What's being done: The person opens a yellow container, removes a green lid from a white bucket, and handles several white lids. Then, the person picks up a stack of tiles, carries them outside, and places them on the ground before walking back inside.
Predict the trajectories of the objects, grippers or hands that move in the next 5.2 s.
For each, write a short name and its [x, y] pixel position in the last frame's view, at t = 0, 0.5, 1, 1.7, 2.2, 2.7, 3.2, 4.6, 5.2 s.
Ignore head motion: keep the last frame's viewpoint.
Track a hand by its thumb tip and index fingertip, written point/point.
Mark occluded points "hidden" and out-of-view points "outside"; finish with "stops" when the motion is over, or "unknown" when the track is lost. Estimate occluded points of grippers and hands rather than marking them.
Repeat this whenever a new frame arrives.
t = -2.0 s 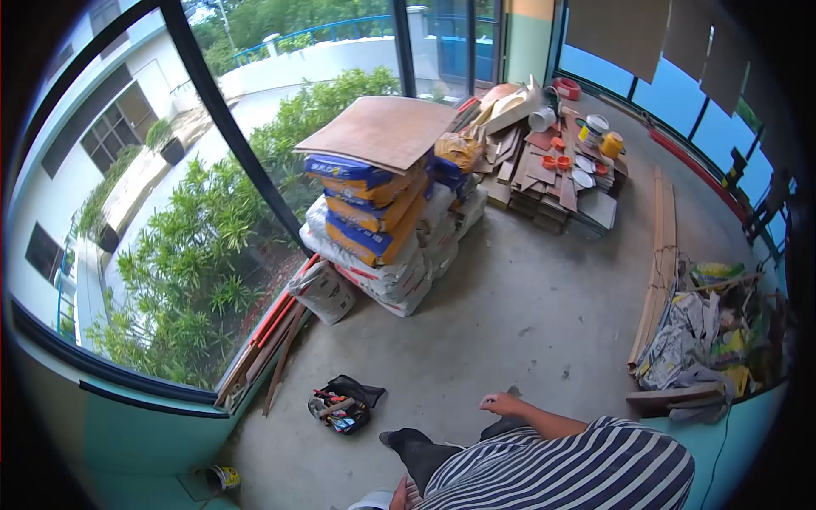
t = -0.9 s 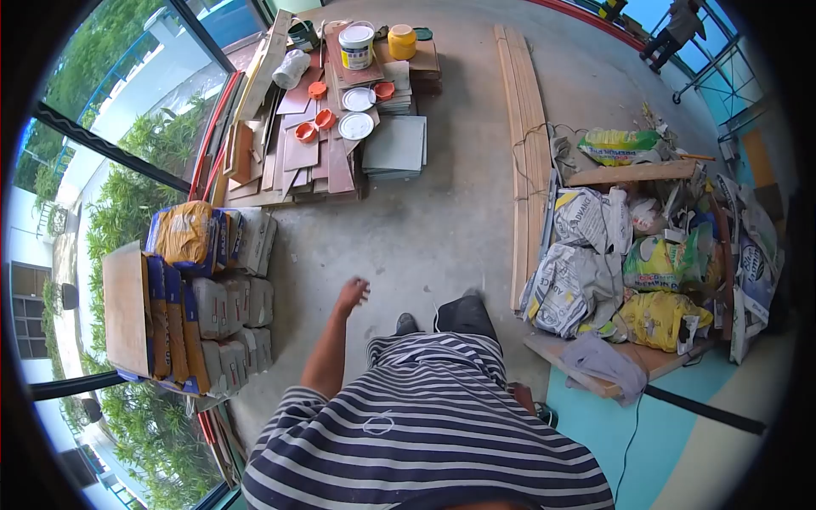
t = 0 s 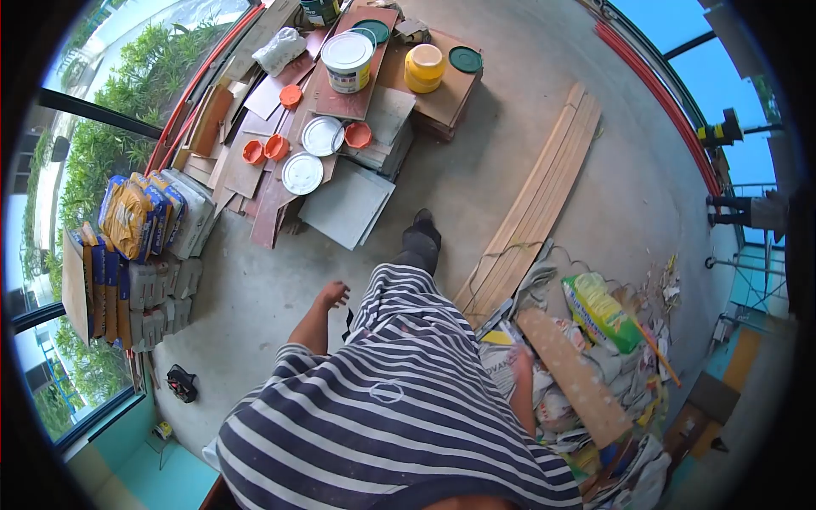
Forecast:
yellow plastic container: [425, 68] [425, 68] [425, 68] [408, 71] [418, 80] [418, 148] [408, 131] [387, 105] [387, 105]
left hand: [347, 288]/[348, 289] [414, 81]/[413, 84] [432, 40]/[415, 38] [398, 48]/[392, 53] [399, 65]/[394, 73] [393, 136]/[385, 147] [394, 118]/[372, 127] [381, 75]/[373, 79] [446, 45]/[435, 42]
right hand: [517, 345]/[513, 345] [555, 189]/[553, 194] [452, 62]/[448, 75] [426, 57]/[424, 71] [433, 64]/[428, 73] [422, 124]/[417, 136] [410, 111]/[402, 123] [439, 77]/[438, 84] [479, 54]/[483, 63]

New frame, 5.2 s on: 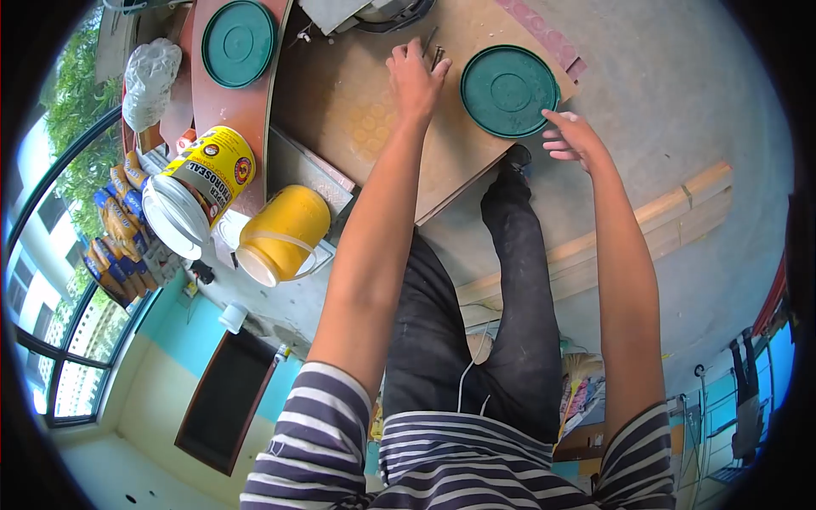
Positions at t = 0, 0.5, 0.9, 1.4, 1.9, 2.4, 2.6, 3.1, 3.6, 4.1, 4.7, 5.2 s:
green lid: [510, 91] [511, 95] [526, 123] [514, 135] [481, 147] [212, 123] [201, 109] [208, 74] [206, 74] [204, 75] [204, 75] [214, 78]
bunch of metal nails: [436, 55] [439, 44] [440, 50] [436, 47] [383, 120] [203, 308] [204, 248] [214, 198] [215, 198] [217, 197] [217, 209] [222, 266]
left hand: [447, 62]/[418, 41] [444, 54]/[433, 49] [439, 59]/[433, 57] [436, 57]/[429, 59] [388, 132]/[385, 133] [203, 306]/[207, 301] [203, 246]/[208, 242] [215, 198]/[221, 197] [229, 198]/[223, 186] [220, 197]/[222, 195] [216, 206]/[222, 203] [218, 268]/[222, 263]
right hand: [543, 112]/[551, 119] [533, 127]/[542, 126] [547, 159]/[545, 159] [533, 170]/[532, 171] [516, 186]/[516, 182] [243, 142]/[250, 133] [211, 111]/[217, 108] [232, 87]/[238, 91] [223, 79]/[246, 81] [261, 138]/[281, 136] [377, 275]/[383, 274] [228, 79]/[273, 65]

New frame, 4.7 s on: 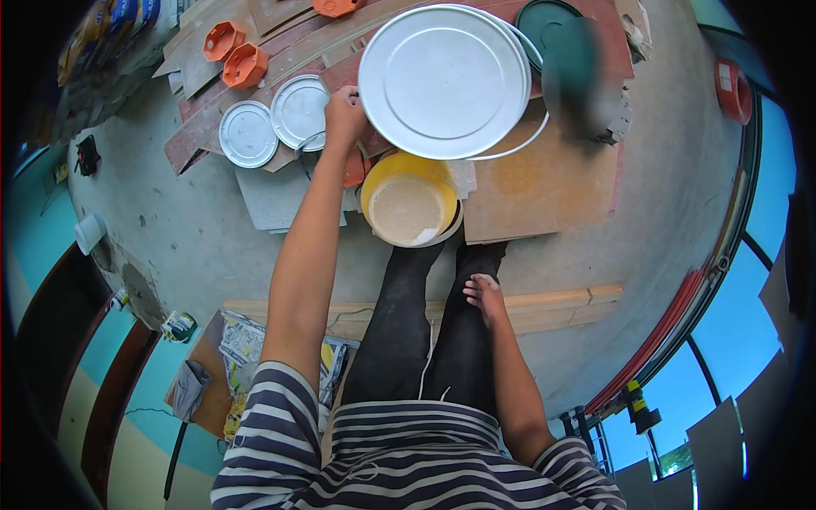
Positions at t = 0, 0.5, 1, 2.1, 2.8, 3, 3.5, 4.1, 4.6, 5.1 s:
yellow plastic container: [409, 200] [409, 200] [409, 200] [409, 200] [405, 206] [406, 206] [404, 212] [417, 304] [369, 410] [361, 428]
white bucket with yellow label: [447, 84] [447, 84] [447, 84] [446, 83] [535, 116] [549, 87] [563, 151] [613, 345] [561, 358] [484, 370]
green lid: [556, 42] [558, 52] [577, 64] [552, 70] outside [629, 10] [668, 156] [655, 360] [611, 396] [475, 402]
green lid: [556, 38] [556, 38] [573, 69] [538, 125] [566, 47] [620, 55] [668, 233] [653, 388] [610, 420] [454, 446]
white lid: [442, 82] [442, 82] [442, 82] [442, 82] [492, 34] [420, 38] stops
bunch of metal nails: [353, 96] [306, 170] [308, 237] hidden [403, 283] [404, 281] [400, 296] hidden hidden hidden
left hand: [366, 94]/[362, 95] [301, 168]/[307, 165] [305, 235]/[310, 224] [426, 261]/[419, 257] [412, 263]/[412, 278] [411, 261]/[413, 276] [381, 272]/[395, 279] [361, 338]/[381, 346] [355, 418]/[366, 424] [361, 434]/[371, 433]
right hand: [480, 275]/[473, 276] [570, 76]/[565, 93] [579, 98]/[578, 96] [577, 125]/[562, 120] [638, 55]/[612, 45] [671, 79]/[653, 70] [672, 216]/[664, 203] [648, 361]/[647, 354] [620, 383]/[618, 380] [500, 401]/[497, 394]

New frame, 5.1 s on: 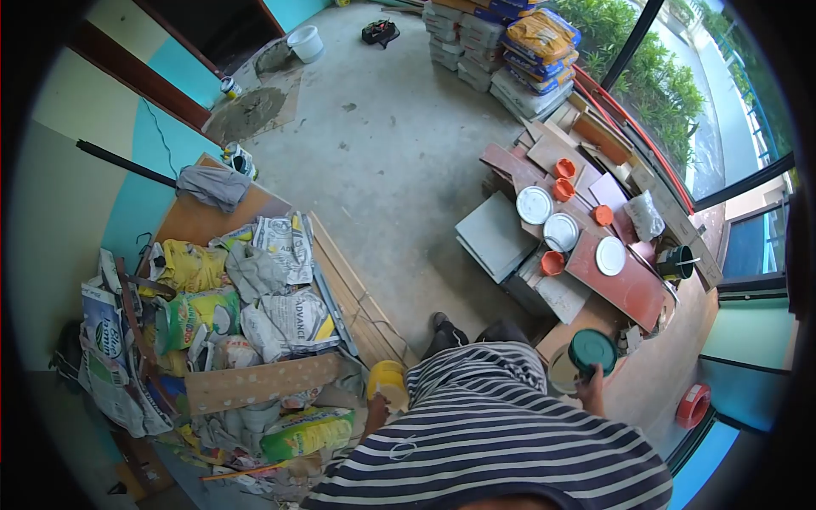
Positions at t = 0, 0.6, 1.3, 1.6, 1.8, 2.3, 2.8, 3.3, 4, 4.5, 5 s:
yellow plastic container: [388, 384] [357, 254] [338, 140] [354, 89] [379, 69] [425, 64] [435, 72] stops
white bucket with yellow label: [567, 370] [490, 202] [460, 100] [456, 86] [453, 86] [449, 82] [451, 88] stops
green lid: [593, 352] [500, 157] [466, 63] [463, 59] [462, 62] [456, 66] [455, 73] stops
green lid: [590, 357] [494, 155] [460, 58] [459, 55] [459, 59] [453, 63] [453, 71] stops
left hand: [378, 389]/[386, 396] [353, 290]/[359, 300] [330, 128]/[330, 139] [353, 75]/[348, 81] [378, 57]/[374, 62] [422, 51]/[420, 54] [442, 56]/[437, 59] [438, 39]/[438, 43] [440, 59]/[437, 60] [435, 63]/[437, 59] [430, 64]/[431, 58]
right hand: [594, 364]/[589, 365] [505, 159]/[500, 168] [464, 55]/[465, 66] [460, 52]/[460, 62] [460, 56]/[460, 66] [453, 62]/[454, 67] [452, 70]/[452, 75] [449, 75]/[448, 84] stops

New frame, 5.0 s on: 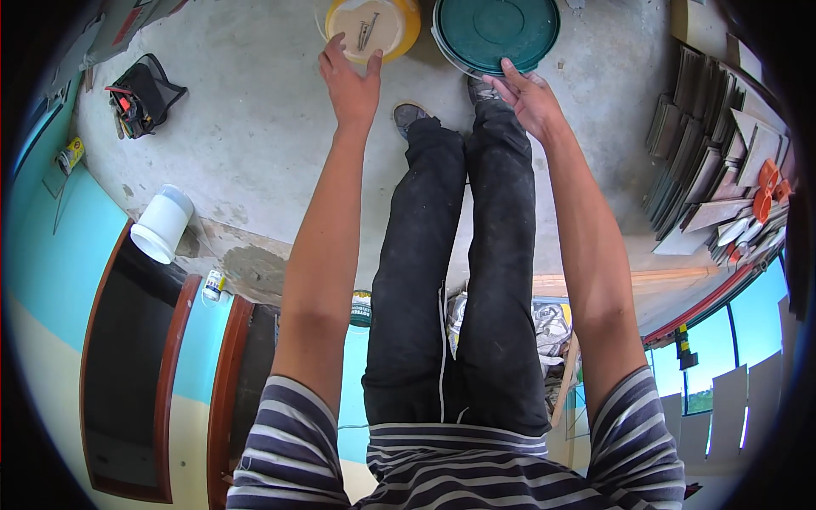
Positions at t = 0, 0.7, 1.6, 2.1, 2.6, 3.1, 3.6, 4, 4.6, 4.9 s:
green lid: [497, 28] [489, 26] [482, 19] stops
white lid: [734, 233] [734, 233] [734, 233] [734, 233] [734, 233] [734, 233] [735, 233] [755, 254] [754, 234] [759, 248]
left hand: [381, 57]/[343, 37] [407, 159]/[380, 135] [395, 388]/[383, 375] [573, 421]/[573, 413] [683, 362]/[685, 354] [730, 295]/[725, 287] [729, 257]/[720, 244] [748, 274]/[746, 268] [750, 249]/[747, 243] [759, 262]/[757, 256]
right hand: [505, 62]/[496, 67] [497, 59]/[490, 71] [557, 376]/[562, 368] [586, 390]/[588, 383] [631, 387]/[630, 381] [728, 316]/[726, 312] [772, 243]/[775, 243] [772, 241]/[771, 235] [767, 257]/[764, 250] [764, 263]/[762, 259]

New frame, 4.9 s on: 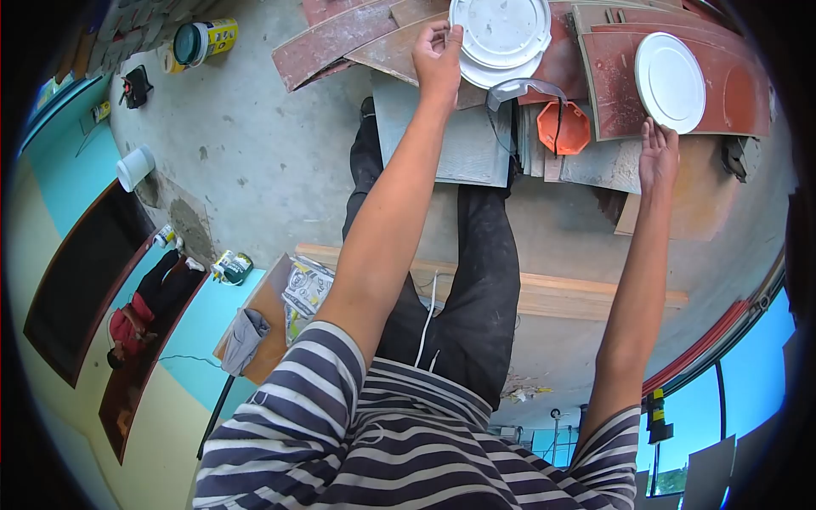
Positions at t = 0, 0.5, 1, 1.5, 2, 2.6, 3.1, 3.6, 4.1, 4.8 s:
white lid: [669, 83] [630, 160] [464, 176] [318, 154] [170, 68] [181, 40] stops
white lid: [501, 25] outside [257, 35] [159, 91] [154, 52] [180, 43] [182, 48] hidden hidden hidden
white lid: [500, 54] [416, 21] [267, 57] [163, 103] [157, 63] [186, 57] stops
left hand: [462, 27]/[454, 24] [390, 5]/[374, 3] [211, 76]/[207, 69] [145, 115]/[142, 113] [143, 66]/[143, 67] [164, 59]/[169, 59] [162, 112]/[167, 113] [163, 175]/[166, 174] [234, 267]/[240, 253] [412, 303]/[410, 291]
right hand: [665, 127]/[657, 123] [604, 204]/[601, 193] [438, 235]/[439, 223] [312, 197]/[320, 190] [163, 85]/[167, 81] [172, 52]/[176, 52] [193, 106]/[196, 111] [300, 342]/[297, 332] [310, 373]/[312, 365] [483, 418]/[484, 407]

